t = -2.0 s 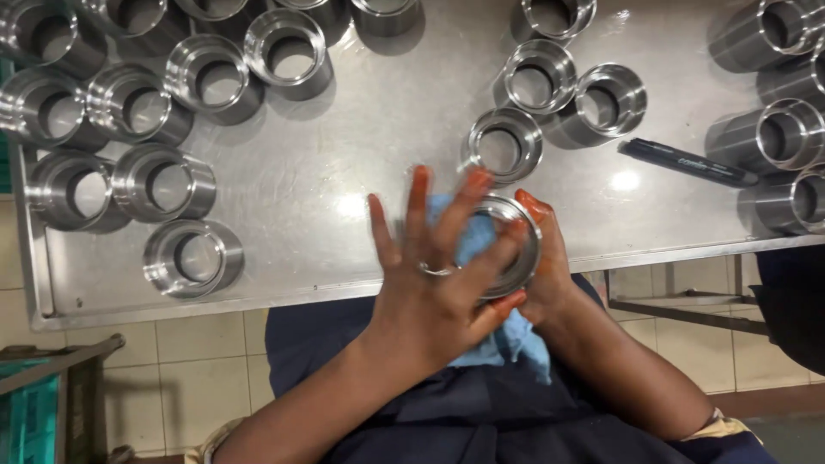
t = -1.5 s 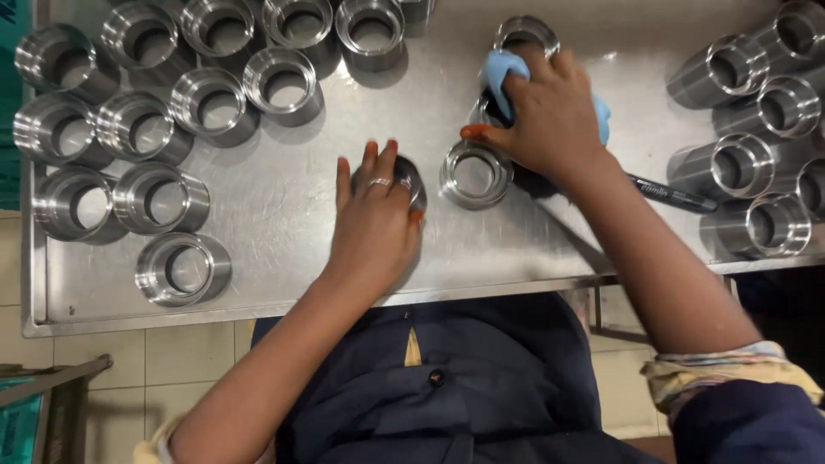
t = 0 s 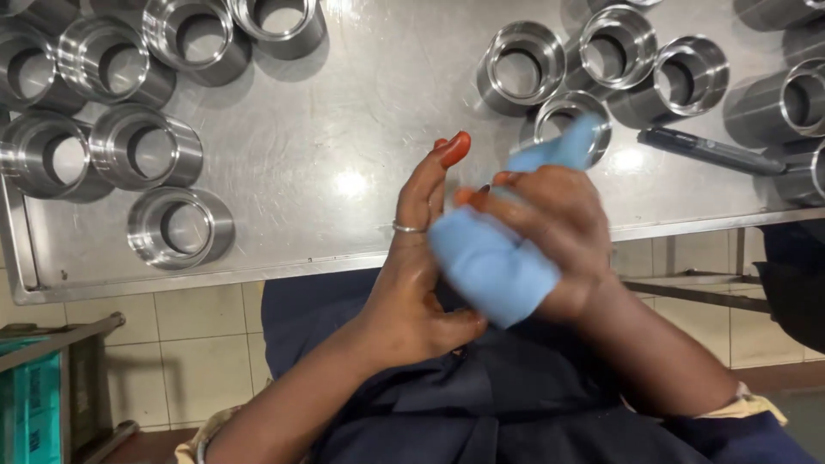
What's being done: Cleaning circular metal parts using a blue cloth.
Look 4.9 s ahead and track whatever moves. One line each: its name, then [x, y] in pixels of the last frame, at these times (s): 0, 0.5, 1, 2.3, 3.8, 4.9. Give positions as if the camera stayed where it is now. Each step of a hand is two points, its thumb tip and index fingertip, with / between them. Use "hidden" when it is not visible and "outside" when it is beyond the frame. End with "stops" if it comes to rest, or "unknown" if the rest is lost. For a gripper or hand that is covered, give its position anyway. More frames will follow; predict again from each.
blue cloth: [496, 258] [490, 294] [527, 336] [533, 217] [522, 311] [557, 244]
steel ring: [470, 245] [426, 247] [519, 232] [510, 163] stops
steel ring: [278, 18] [278, 18] [278, 18] [517, 234] [522, 219] [475, 91]
steel ring: outside outside outside outside outside [389, 152]
left hand: [491, 303]/[498, 236] [363, 237]/[437, 176] [543, 311]/[557, 248] [497, 270]/[507, 232] [541, 296]/[562, 247] [429, 186]/[402, 174]
right hand: [458, 235]/[468, 219] [463, 308]/[491, 305] [589, 197]/[520, 207] [484, 215]/[480, 218] [607, 181]/[512, 165] [558, 279]/[513, 169]

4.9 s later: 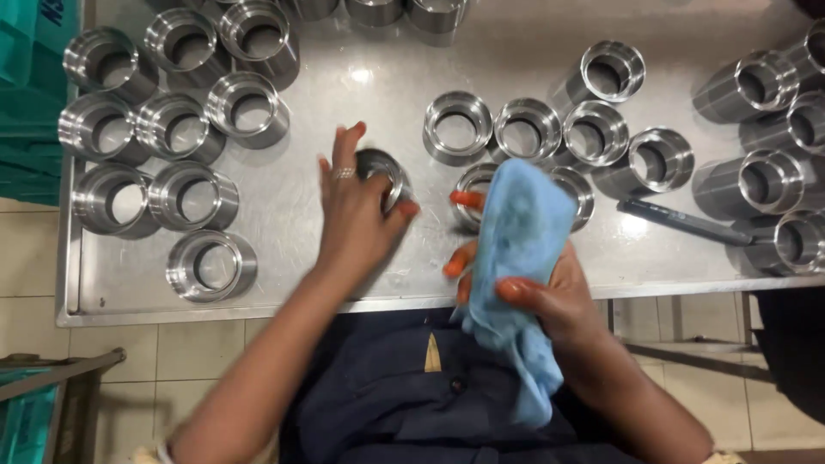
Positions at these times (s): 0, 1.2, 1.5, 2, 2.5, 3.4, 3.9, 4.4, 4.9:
blue cloth: [520, 258] [478, 324] [474, 302] [464, 225] [484, 276] [463, 286] [472, 282] [485, 267] [526, 235]
steel ring: [477, 193] [477, 193] [477, 193] [477, 193] [494, 173] hidden hidden hidden hidden
steel ring: [376, 180] [403, 290] [471, 278] [430, 249] [473, 104] outside outside stops
left hand: [414, 212]/[390, 201] [330, 266]/[423, 216] [520, 358]/[493, 258] [431, 263]/[424, 211] [475, 227]/[459, 95] [618, 19]/outside [640, 9]/outside outside [445, 71]/[457, 14]
right hand: [519, 287]/[482, 194] [434, 346]/[446, 324] [530, 284]/[480, 227] [423, 300]/[444, 198] [466, 299]/[479, 268] [459, 316]/[464, 296] [469, 307]/[463, 276] [473, 293]/[481, 268] [511, 257]/[506, 237]

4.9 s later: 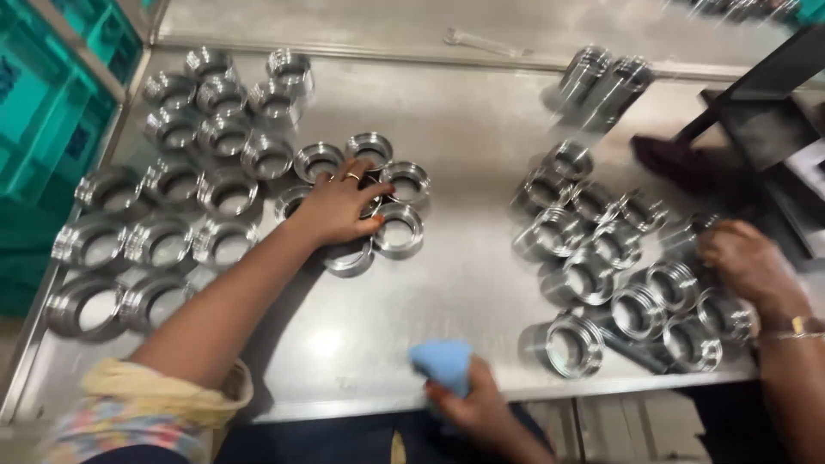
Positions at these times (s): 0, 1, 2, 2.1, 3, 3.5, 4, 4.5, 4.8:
blue cloth: [442, 365] [440, 359] [489, 416] [486, 345] [608, 368] [470, 326] [474, 355] [497, 422] [519, 374]
steel ring: [397, 229] [425, 373] [398, 369] [438, 369] [519, 264] stops
steel ring: [405, 184] [375, 259] [375, 259] [375, 259] [387, 268] [456, 358] [415, 354] [373, 356] [352, 363]
steel ring: [346, 253] [271, 341] stops
steel ring: [355, 206] [329, 261] stops
steel ring: [369, 153] [356, 216] stops
steel ring: [318, 164] [298, 218] stops
steel ring: [299, 209] [268, 273] stops
left hand: [379, 226]/[390, 188] [422, 404]/[426, 366] [339, 350]/[396, 320] [445, 407]/[433, 332] [484, 299]/[460, 285] [440, 400]/[449, 361] [446, 412]/[444, 342] [333, 342]/[402, 314] [338, 367]/[396, 317]
right hand: [428, 386]/[425, 367] [404, 380]/[399, 334] [422, 432]/[424, 403] [415, 422]/[434, 344] [592, 405]/[616, 320] [425, 351]/[434, 320] [445, 368]/[442, 355] [421, 434]/[434, 416] [434, 409]/[455, 360]

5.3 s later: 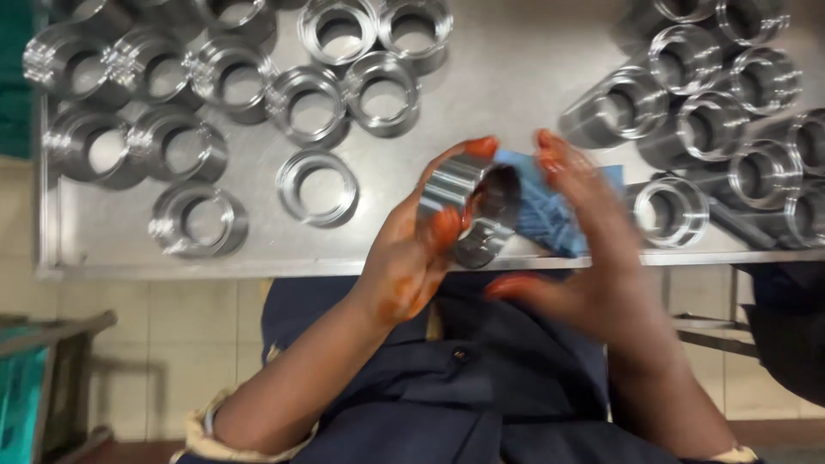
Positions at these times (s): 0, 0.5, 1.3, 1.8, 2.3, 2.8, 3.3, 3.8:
blue cloth: [557, 206] [557, 206] [557, 206] [557, 206] [557, 206] [557, 206] [490, 159] [602, 171]
steel ring: [469, 210] [522, 214] [547, 136] outside outside outside outside hidden
left hand: [425, 207]/[491, 153] [511, 257]/[508, 180] [490, 224]/[484, 155] [487, 244]/[479, 217] [490, 246]/[474, 249] [476, 218]/[455, 223] [463, 172]/[457, 153] [459, 190]/[470, 193]
right hand: [491, 267]/[535, 165] [483, 281]/[519, 180] [496, 200]/[518, 89] outside unknown

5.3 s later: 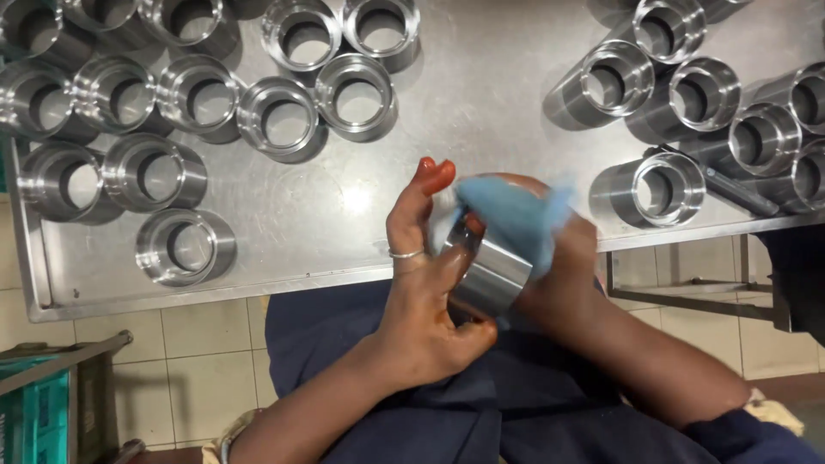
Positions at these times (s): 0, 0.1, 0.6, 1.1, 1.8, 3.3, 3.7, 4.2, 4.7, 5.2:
blue cloth: [516, 219] [476, 256] [520, 196] [517, 178] [596, 196] [506, 209] [473, 276] [510, 338] [540, 184] [600, 194]
steel ring: [483, 271] [489, 247] [441, 233] [504, 226] [496, 193] [541, 112] stops
steel ring: [356, 95] [356, 95] [356, 95] [356, 95] [356, 95] [448, 240] [422, 238] [507, 244] [516, 206] [560, 180]
left hand: [500, 306]/[489, 222] [493, 302]/[488, 230] [389, 254]/[438, 188] [520, 345]/[501, 220] [498, 234]/[490, 215] [457, 309]/[459, 232] [330, 249]/[421, 203] [535, 321]/[522, 240] [536, 226]/[514, 184] [554, 219]/[542, 189]
right hand: [462, 241]/[491, 206] [471, 230]/[468, 230] [468, 243]/[482, 218] [536, 262]/[489, 203] [584, 237]/[606, 179] [477, 247]/[467, 216] [433, 320]/[446, 308] [581, 212]/[488, 214] [501, 225]/[516, 164] [603, 218]/[607, 159]

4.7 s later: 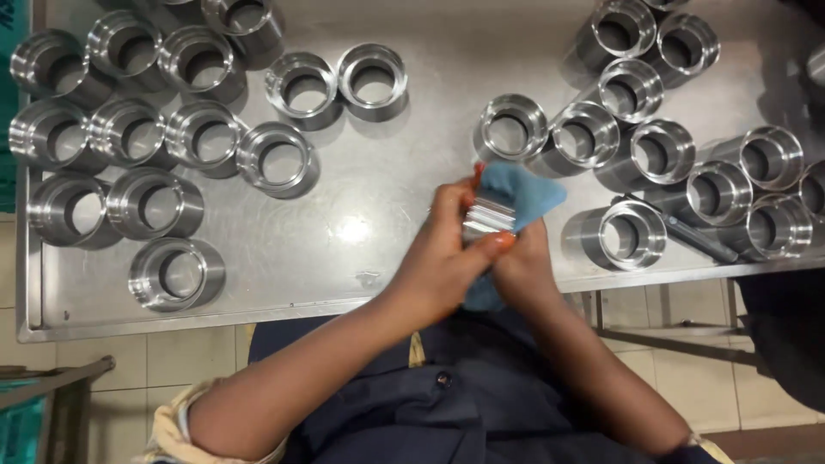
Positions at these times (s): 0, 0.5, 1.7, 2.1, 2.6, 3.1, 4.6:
blue cloth: [516, 200] [584, 205] [553, 103] [411, 155] [404, 310] [420, 299] [477, 153]
steel ring: [487, 219] [540, 190] hidden hidden hidden hidden hidden
steel ring: [371, 80] [371, 80] [383, 156] [374, 190] [382, 203] [393, 209] [416, 184]
left hand: [500, 237]/[481, 198] [520, 231]/[507, 203] [415, 209]/[405, 155] [393, 249]/[387, 197] [400, 266]/[397, 207] [412, 267]/[402, 233] [440, 231]/[429, 222]
right hand: [470, 236]/[486, 179] [562, 231]/[568, 177] [484, 144]/[495, 91] [378, 196]/[382, 185] [381, 206]/[380, 188] [384, 207]/[383, 200] [452, 228]/[470, 132]

